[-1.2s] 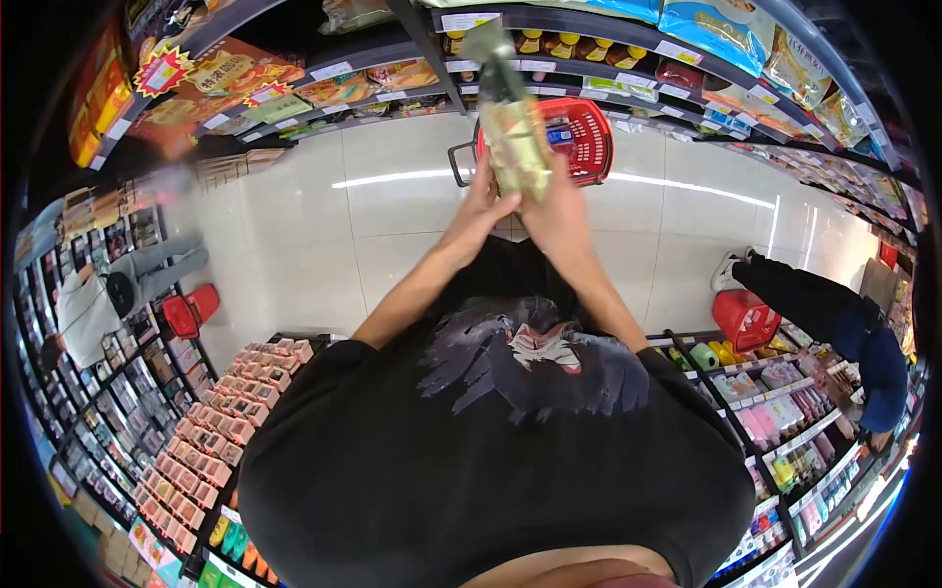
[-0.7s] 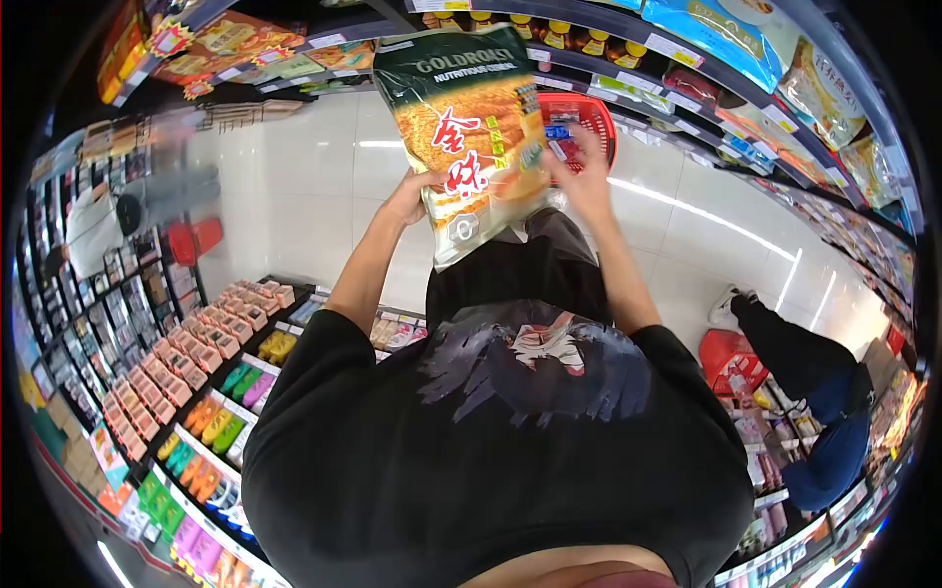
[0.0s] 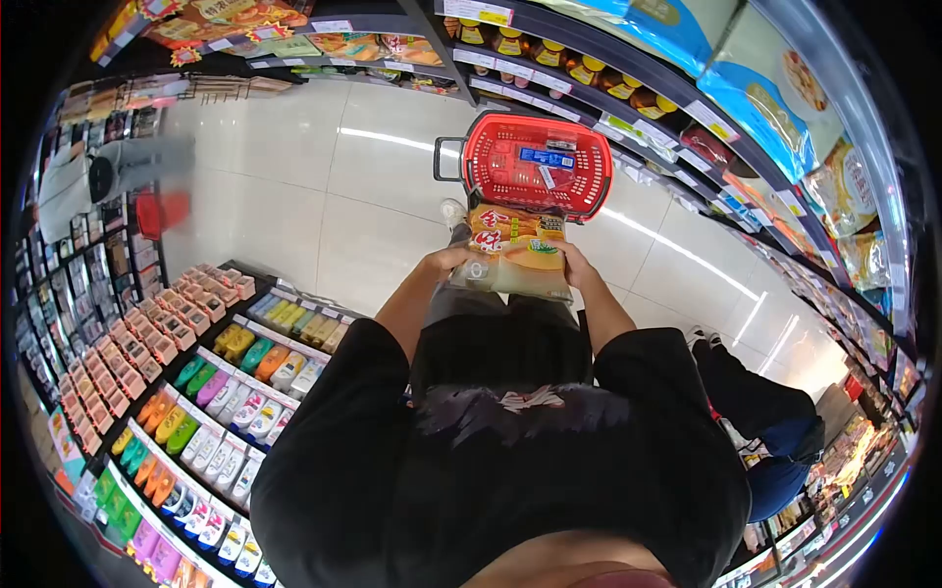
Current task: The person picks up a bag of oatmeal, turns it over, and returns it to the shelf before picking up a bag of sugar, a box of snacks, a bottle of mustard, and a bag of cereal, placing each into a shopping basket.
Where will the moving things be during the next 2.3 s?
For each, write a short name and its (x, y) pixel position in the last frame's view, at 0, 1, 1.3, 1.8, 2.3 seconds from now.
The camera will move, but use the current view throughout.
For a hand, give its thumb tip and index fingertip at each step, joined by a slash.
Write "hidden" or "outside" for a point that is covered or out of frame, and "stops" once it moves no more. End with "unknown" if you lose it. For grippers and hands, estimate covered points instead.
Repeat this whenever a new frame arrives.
green and gold cereal bag: (512, 250) (522, 174) (523, 176) (553, 198) (613, 249)
red shopping basket with black handles: (537, 166) (537, 166) (533, 162) (576, 191) (661, 267)
blue snack box: (546, 157) (546, 157) (543, 153) (569, 175) (632, 229)
left hand: (489, 259)/(494, 250) (453, 167)/(436, 159) (442, 164)/(439, 170) (526, 159)/(520, 172) (655, 193)/(637, 205)
right hand: (548, 242)/(540, 244) (544, 195)/(548, 198) (550, 216)/(561, 208) (584, 352)/(582, 354) (609, 404)/(606, 404)

